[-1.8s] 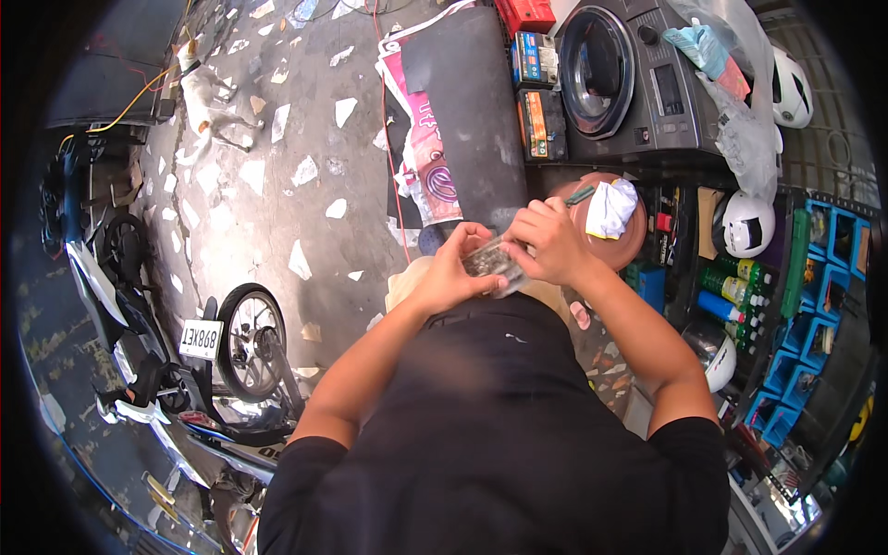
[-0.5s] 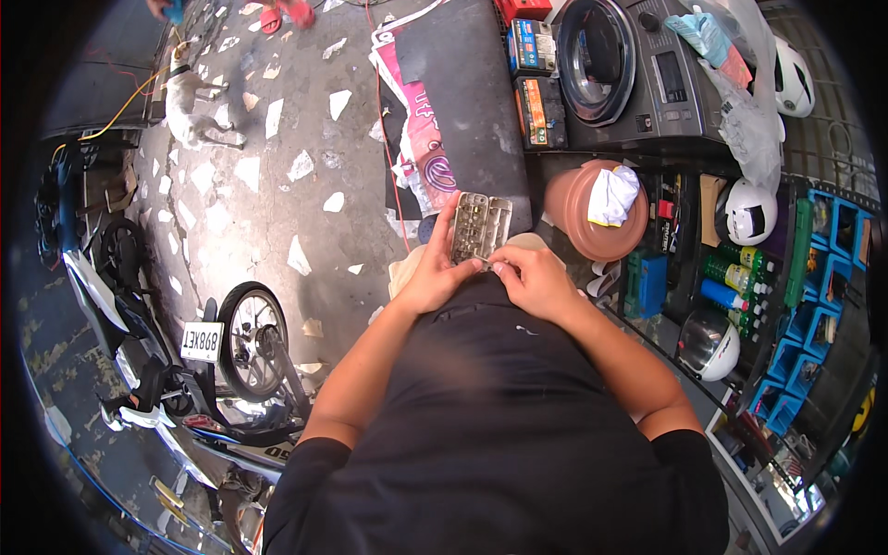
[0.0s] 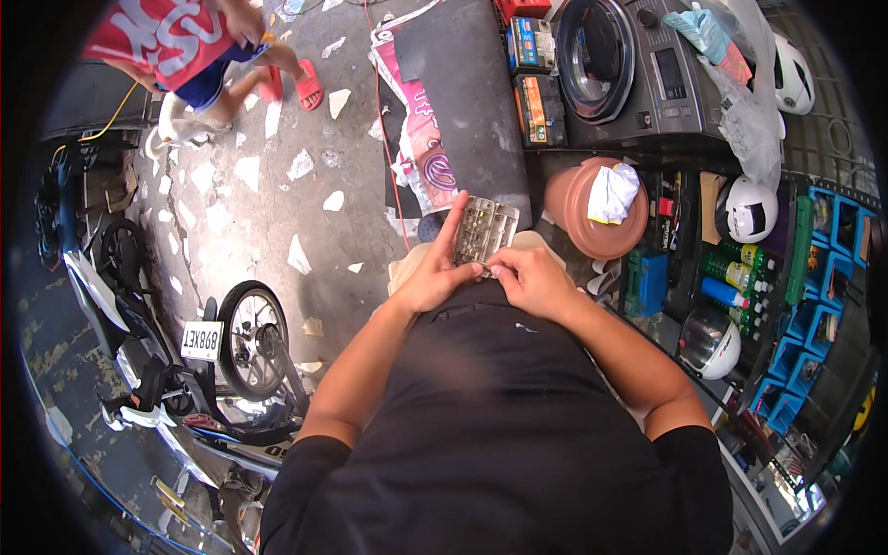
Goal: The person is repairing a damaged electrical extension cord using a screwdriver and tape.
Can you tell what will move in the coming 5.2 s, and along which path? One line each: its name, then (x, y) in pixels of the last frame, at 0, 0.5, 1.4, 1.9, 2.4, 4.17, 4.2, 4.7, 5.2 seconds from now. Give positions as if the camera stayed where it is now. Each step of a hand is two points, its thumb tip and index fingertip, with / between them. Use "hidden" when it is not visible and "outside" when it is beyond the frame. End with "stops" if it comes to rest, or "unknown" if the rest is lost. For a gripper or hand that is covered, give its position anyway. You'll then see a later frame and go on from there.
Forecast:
beige power strip with red cord: (483, 230) (483, 246) (487, 262) (488, 265) (488, 267) (485, 262) (485, 261) (487, 269) (488, 270)
green-handled screwdriver: hidden (571, 198) (557, 202) (555, 205) (562, 220) (575, 229) (573, 227) (562, 213) (572, 220)
left hand: (480, 271)/(463, 192) (494, 274)/(491, 201) (498, 280)/(508, 244) (501, 283)/(510, 250) (503, 289)/(513, 242) (503, 279)/(505, 236) (503, 279)/(506, 237) (508, 292)/(514, 257) (469, 276)/(496, 238)
right hand: (497, 268)/(495, 267) (504, 243)/(503, 238) (502, 262)/(507, 256) (500, 264)/(510, 258) (501, 269)/(508, 266) (497, 258)/(502, 251) (496, 259)/(502, 251) (501, 266)/(508, 261) (500, 263)/(511, 258)

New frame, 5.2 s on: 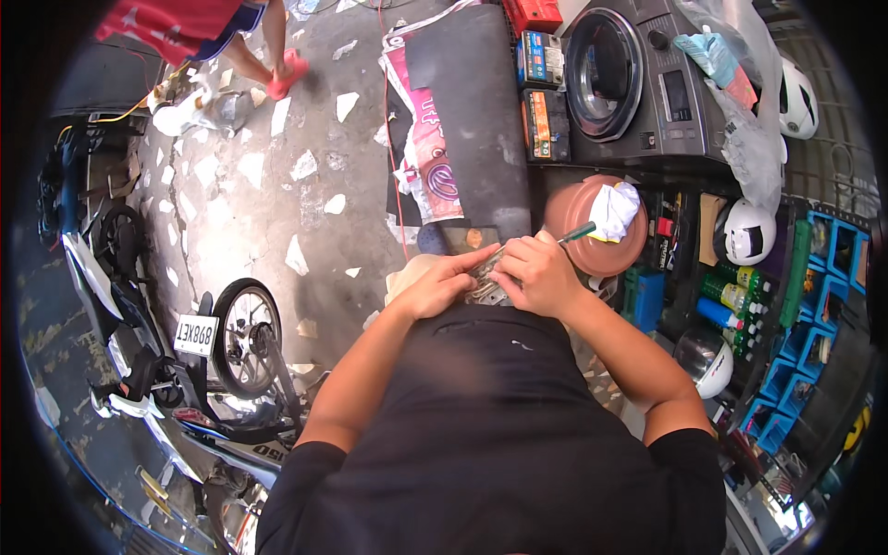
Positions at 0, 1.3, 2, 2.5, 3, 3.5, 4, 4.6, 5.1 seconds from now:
beige power strip with red cord: (486, 282) (488, 277) (487, 281) (493, 265) (495, 253) (523, 232) (496, 230) (526, 243) (481, 229)
green-handled screwdriver: (572, 236) (567, 238) (567, 243) (593, 249) (572, 246) (556, 243) (543, 241) hidden hidden
left hand: (467, 287)/(495, 250) (480, 277)/(494, 238) (481, 280)/(494, 244) (468, 271)/(487, 237) (471, 255)/(487, 233) (528, 254)/(515, 209) (498, 243)/(492, 229) (521, 252)/(522, 235) (477, 238)/(485, 237)
right hand: (498, 275)/(509, 271) (496, 272)/(506, 267) (492, 271)/(502, 266) (514, 252)/(526, 246) (531, 242)/(520, 247) (519, 238)/(533, 230) (529, 242)/(522, 245) (517, 287)/(534, 214) (568, 215)/(577, 206)

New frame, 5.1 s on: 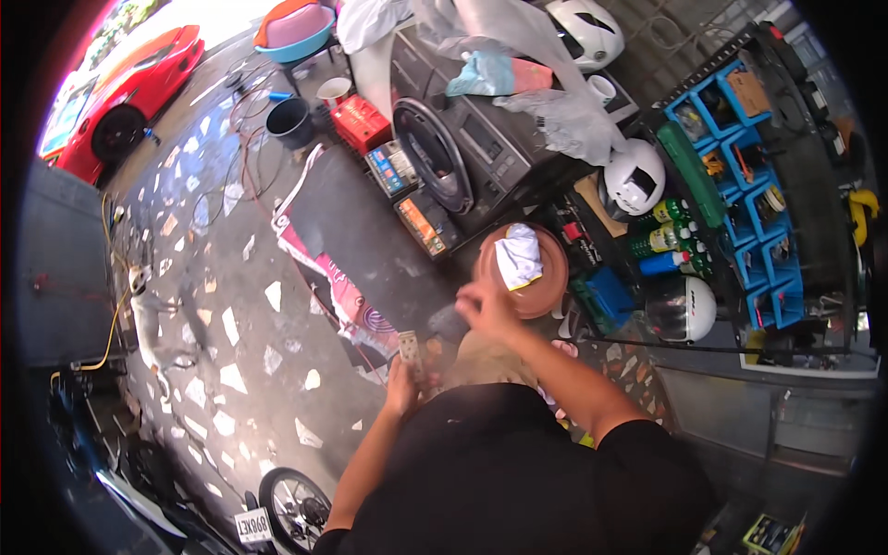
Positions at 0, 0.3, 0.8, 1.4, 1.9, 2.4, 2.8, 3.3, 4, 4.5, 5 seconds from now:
beige power strip with red cord: (409, 351) (407, 351) (429, 333) (406, 317) (405, 316) (392, 322) (395, 324) (398, 320) (401, 321) (408, 323) (412, 317)
left hand: (410, 360)/(416, 354) (409, 352)/(415, 345) (427, 342)/(428, 329) (412, 329)/(410, 318) (408, 325)/(407, 321) (398, 327)/(393, 318) (400, 324)/(395, 316) (404, 322)/(397, 313) (407, 325)/(399, 319) (416, 330)/(407, 322) (421, 326)/(405, 323)
right hand: (459, 302)/(463, 289) (533, 153)/(542, 149) (544, 122)/(544, 120) (410, 316)/(408, 311) (416, 310)/(418, 305) (458, 321)/(452, 312) (459, 326)/(458, 320) (461, 324)/(460, 319) (450, 309)/(447, 297) (463, 315)/(464, 306) (470, 305)/(479, 308)

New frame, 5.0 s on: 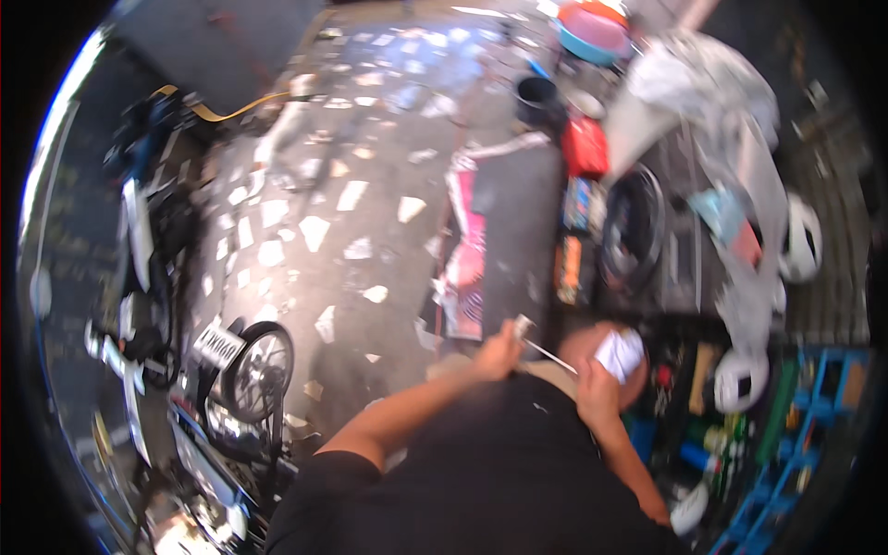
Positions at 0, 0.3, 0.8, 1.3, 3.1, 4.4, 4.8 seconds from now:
beige power strip with red cord: (520, 329) (531, 321) (527, 306) (518, 303) (476, 315) (482, 324) (394, 432)
green-handled screwdriver: (563, 365) (573, 353) (568, 339) (566, 327) hidden (578, 352) (473, 424)
left hand: (522, 342)/(511, 327) (532, 332)/(523, 320) (529, 319)/(521, 306) (523, 316)/(516, 303) (487, 335)/(489, 326) (496, 352)/(485, 328) (389, 457)/(405, 418)
right hand: (579, 364)/(582, 372) (593, 349)/(592, 355) (576, 350)/(580, 340) (580, 326)/(576, 328) (615, 300)/(618, 297) (574, 351)/(574, 341) (444, 465)/(444, 446)

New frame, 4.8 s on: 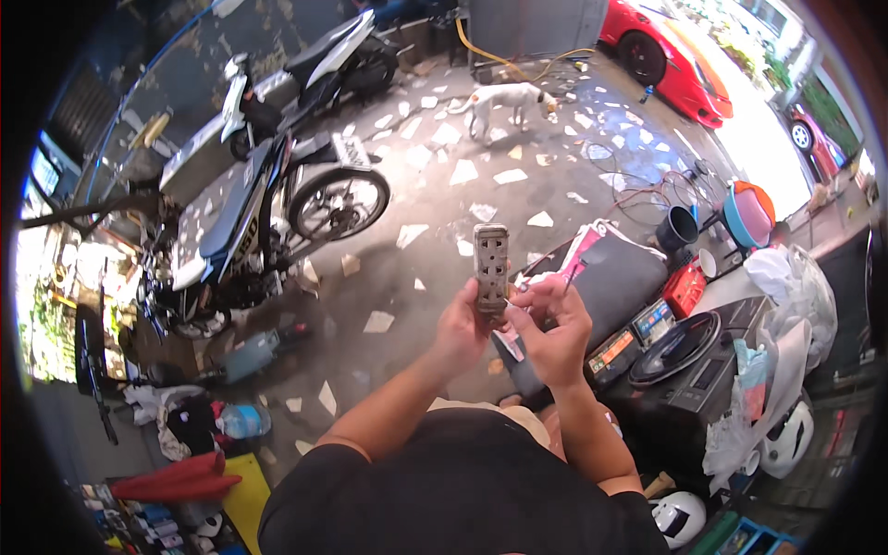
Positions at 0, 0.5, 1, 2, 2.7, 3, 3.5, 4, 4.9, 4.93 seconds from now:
beige power strip with red cord: (491, 266) (394, 302) (404, 357) (354, 332) (320, 280) (324, 269) (327, 265) (347, 265) (367, 258) (371, 256)
green-handled screwdriver: (569, 284) hidden hidden (358, 307) (343, 345) (333, 336) (323, 325) (334, 317) (367, 311) (369, 310)
left hand: (468, 279)/(505, 266) (383, 321)/(413, 308) (397, 372)/(416, 348) (354, 340)/(363, 321) (327, 305)/(326, 277) (327, 296)/(328, 266) (329, 291)/(332, 260) (347, 294)/(346, 254) (364, 281)/(365, 244) (364, 280)/(366, 243)
right hand: (513, 307)/(532, 289) (404, 326)/(414, 309) (404, 383)/(408, 359) (355, 351)/(361, 314) (367, 367)/(353, 352) (354, 358)/(338, 344) (346, 352)/(324, 334) (350, 343)/(342, 323) (382, 327)/(392, 322) (377, 329)/(387, 324)

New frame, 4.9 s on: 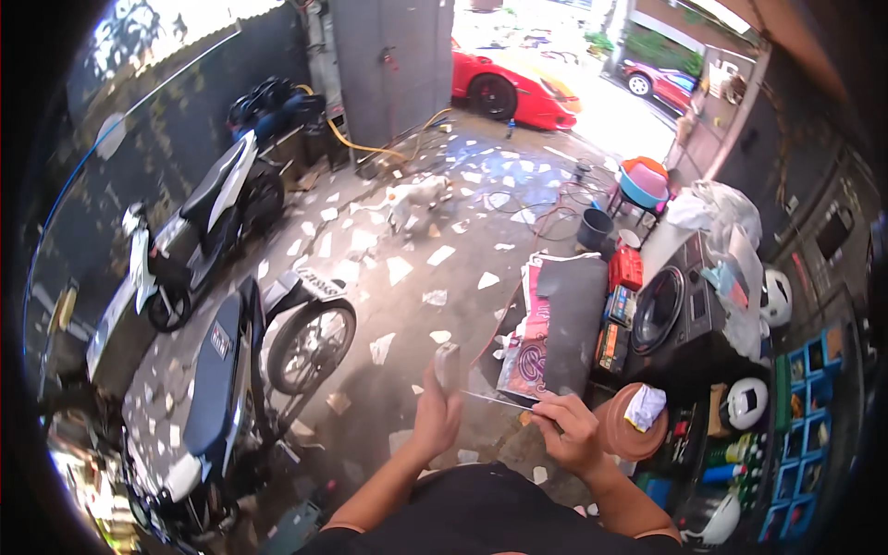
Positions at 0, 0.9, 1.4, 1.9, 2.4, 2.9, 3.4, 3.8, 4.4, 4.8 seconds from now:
beige power strip with red cord: (448, 368) (557, 358) (569, 342) (584, 313) (578, 297) (586, 300) (609, 253) (615, 267) (603, 215) (425, 120)
green-handled screwdriver: (516, 405) (585, 429) (600, 396) (597, 359) (592, 339) (674, 342) (718, 342) hidden hidden hidden
left hand: (452, 393)/(436, 358) (547, 383)/(556, 345) (559, 363)/(566, 331) (574, 331)/(581, 304) (568, 311)/(576, 288) (581, 310)/(586, 288) (614, 266)/(608, 255) (623, 278)/(614, 268) (608, 219)/(600, 209) (416, 126)/(439, 124)
right hand: (539, 413)/(541, 404) (591, 432)/(593, 431) (604, 406)/(606, 401) (612, 367)/(602, 366) (597, 343)/(588, 342) (627, 342)/(618, 343) (713, 354)/(718, 342) (695, 330)/(699, 322) (584, 343)/(576, 331) (517, 344)/(512, 340)

